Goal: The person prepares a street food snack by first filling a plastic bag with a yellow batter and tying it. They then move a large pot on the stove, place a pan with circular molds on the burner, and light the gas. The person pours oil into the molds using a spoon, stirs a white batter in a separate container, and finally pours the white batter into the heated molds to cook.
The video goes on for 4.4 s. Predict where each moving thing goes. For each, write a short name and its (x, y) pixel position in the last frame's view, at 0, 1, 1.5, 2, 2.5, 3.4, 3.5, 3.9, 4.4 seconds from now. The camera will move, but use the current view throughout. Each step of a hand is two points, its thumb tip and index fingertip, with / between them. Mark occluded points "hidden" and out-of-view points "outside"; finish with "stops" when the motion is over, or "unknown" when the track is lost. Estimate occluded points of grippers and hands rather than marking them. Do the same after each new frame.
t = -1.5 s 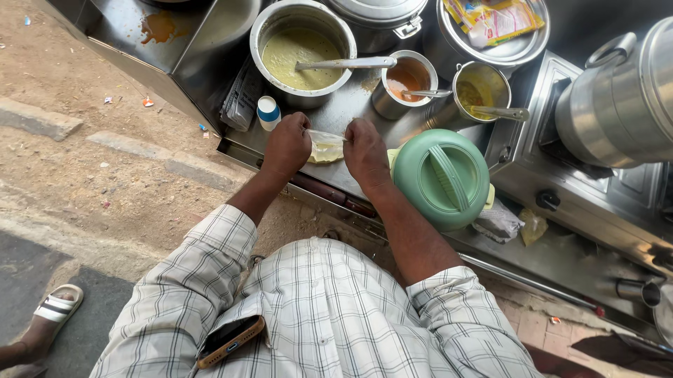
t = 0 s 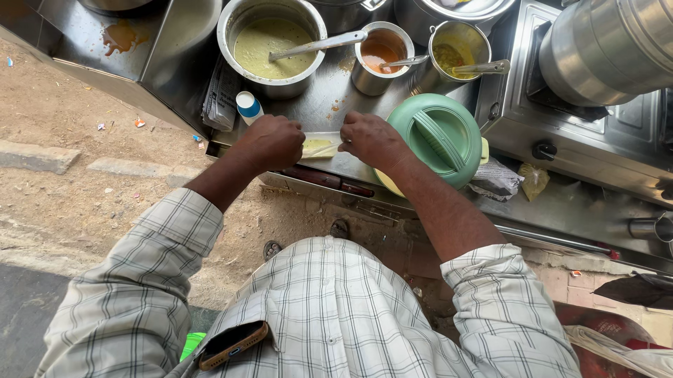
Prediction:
clear plastic bag of yellow batter: (320, 146) (325, 182) (313, 156) (334, 155) (338, 165) (339, 170) (340, 171) (319, 174) (320, 166)
left hand: (292, 148)/(287, 149) (279, 148)/(277, 146) (301, 160)/(288, 154) (326, 141)/(323, 130) (337, 158)/(332, 141) (327, 165)/(326, 167) (325, 167)/(323, 170) (324, 157)/(322, 140) (324, 154)/(320, 132)
right hand: (339, 149)/(350, 141) (356, 139)/(366, 135) (327, 163)/(340, 161) (341, 141)/(351, 134) (343, 155)/(340, 142) (336, 147)/(335, 148) (337, 146)/(336, 141) (331, 165)/(335, 143) (327, 161)/(333, 156)

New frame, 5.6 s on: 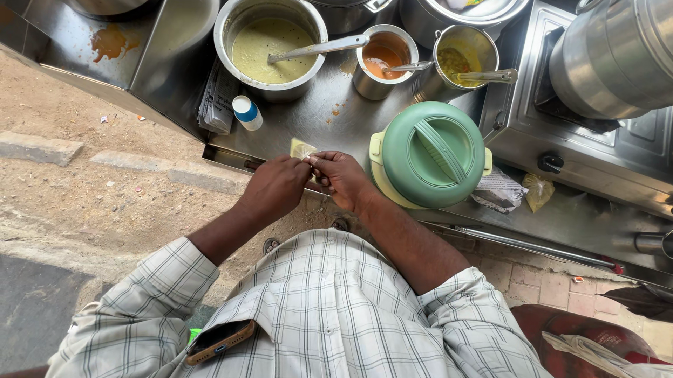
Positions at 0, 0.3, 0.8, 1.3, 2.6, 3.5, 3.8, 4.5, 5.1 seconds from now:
clear plastic bag of yellow batter: (303, 151) (308, 159) (320, 175) (318, 180) (403, 230) (517, 246) (565, 211) (575, 199) (575, 199)
left hand: (302, 177)/(303, 176) (311, 164)/(308, 172) (315, 169)/(320, 157) (316, 175)/(313, 171) (372, 238)/(373, 230) (468, 250)/(484, 236) (406, 218)/(415, 206) (308, 185)/(305, 171) (282, 182)/(283, 171)
right hand: (313, 160)/(308, 163) (314, 175)/(311, 167) (328, 161)/(327, 164) (326, 167)/(322, 160) (381, 240)/(378, 236) (528, 258)/(527, 253) (565, 221)/(565, 219) (437, 200)/(445, 182) (469, 144)/(485, 127)

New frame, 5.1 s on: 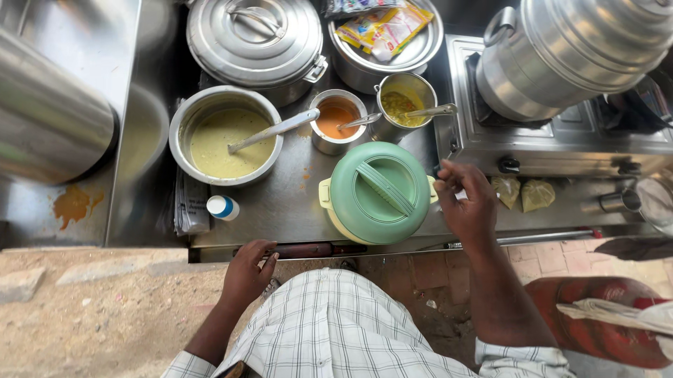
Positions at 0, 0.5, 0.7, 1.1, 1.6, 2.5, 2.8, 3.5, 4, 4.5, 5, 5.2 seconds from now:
steel plate with plastic packets: (386, 31) (386, 31) (385, 20) (384, 25) (376, 30) (282, 94) (241, 127) (225, 131) stops
green-lidded insulated casserole: (379, 193) (379, 193) (379, 193) (379, 193) (379, 193) (379, 193) (379, 193) (379, 194) (328, 193) (319, 185) stops
large aluminium steamer pot with domed lid: (568, 55) (568, 55) (568, 55) (568, 55) (568, 55) (568, 55) (568, 55) (568, 55) (568, 55) (568, 55) (568, 55) (514, 38)
left hand: (275, 256)/(273, 245) (278, 236)/(277, 222) (276, 237)/(274, 224) (277, 237)/(276, 227) (278, 238)/(277, 228) (282, 236)/(282, 225) (282, 235)/(281, 224) (290, 234)/(286, 220) (275, 232)/(267, 212) (268, 237)/(239, 217) (474, 122)/(457, 97) (481, 73)/(454, 59)
right hand: (436, 180)/(444, 163) (404, 55)/(412, 47) (371, 73)/(377, 65) (367, 67)/(366, 62) (363, 65)/(364, 62) (306, 147)/(309, 144) (266, 172)/(269, 170) (433, 191)/(449, 171) (376, 232)/(395, 198) (575, 226)/(619, 204) (534, 125)/(568, 88) (539, 106)/(565, 69)

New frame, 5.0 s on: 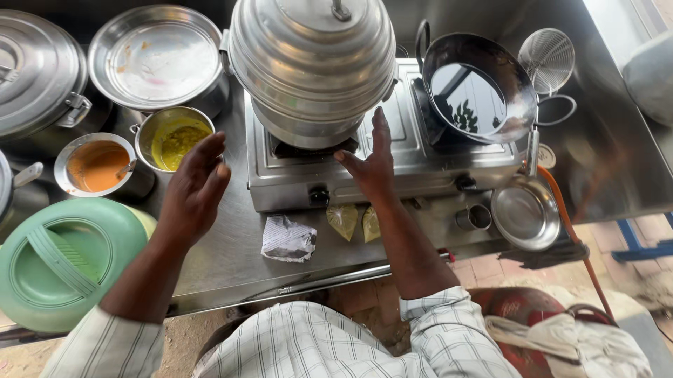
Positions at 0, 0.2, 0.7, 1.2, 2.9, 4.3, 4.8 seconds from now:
large aluminium steamer pot with domed lid: (312, 65) (309, 59) (307, 56) (350, 7) outside outside outside
black pan with circular molds: hidden hidden hidden hidden outside outside (315, 111)
steel lid with black knob: hidden hidden outside outside outside outside (319, 106)
left hand: (225, 168)/(219, 137) (237, 108)/(233, 91) (254, 91)/(249, 62) (282, 9)/outside outside (171, 298)/(163, 281) (270, 265)/(273, 248)
right hand: (335, 156)/(378, 110) (325, 136)/(369, 89) (316, 129)/(366, 82) (373, 88)/(441, 21) outside (332, 17)/(325, 16) (340, 142)/(341, 138)

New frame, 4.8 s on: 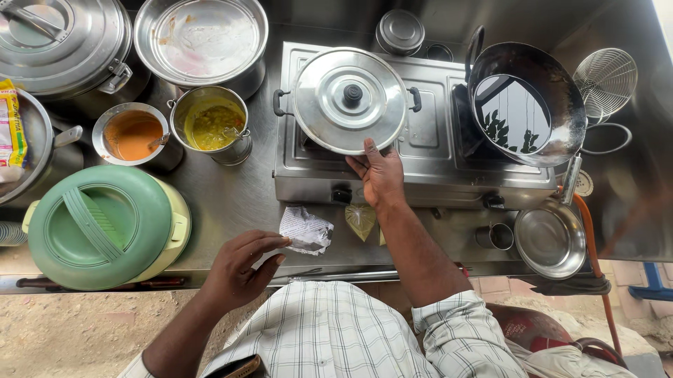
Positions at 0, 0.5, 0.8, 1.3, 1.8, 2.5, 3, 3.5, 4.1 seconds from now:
steel lid with black knob: (350, 100) (348, 98) (348, 81) (197, 29) (202, 61) stops
long steel gas lighter with red grip: (363, 276) (363, 276) (363, 276) (363, 276) (363, 276) (363, 276) (374, 275) (393, 281) (389, 303)
left hand: (282, 256)/(287, 240) (246, 261)/(247, 250) (247, 255)/(240, 238) (246, 253)/(236, 233) (244, 255)/(235, 234) (257, 279)/(258, 252) (259, 273)/(257, 245) (268, 244)/(264, 221) (297, 94)/(296, 104)
right hand: (367, 140)/(368, 135) (353, 111)/(362, 86) (343, 76)/(348, 58) (194, 21)/(198, 5) unknown

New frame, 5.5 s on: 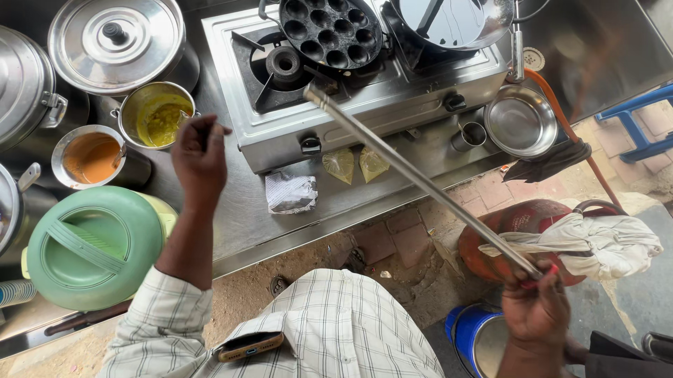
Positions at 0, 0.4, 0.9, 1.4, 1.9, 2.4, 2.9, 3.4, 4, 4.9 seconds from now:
black pan with circular molds: (330, 29) (330, 29) (330, 29) (330, 29) (330, 29) (330, 29) (330, 29) (330, 29) (330, 29) (282, 47)
long steel gas lighter with red grip: (429, 186) (382, 167) (365, 171) (359, 174) (365, 171) (501, 240) (416, 223) (368, 214) (360, 212) (360, 212)
left hand: (226, 128)/(221, 118) (317, 168)/(314, 148) (320, 151)/(312, 154) (322, 159)/(312, 161) (303, 210)/(298, 210) (259, 238)/(253, 233) (255, 242)/(247, 234) (254, 242)/(247, 236) (255, 241)/(249, 234) (258, 240)/(252, 234)
right hand: (551, 277)/(543, 267) (452, 249)/(454, 239) (442, 267)/(430, 250) (430, 283)/(416, 257) (434, 281)/(423, 256) (666, 300)/(626, 302) (521, 202)/(507, 211) (437, 180)/(458, 179) (387, 111)/(387, 91) (325, 83)/(322, 84)

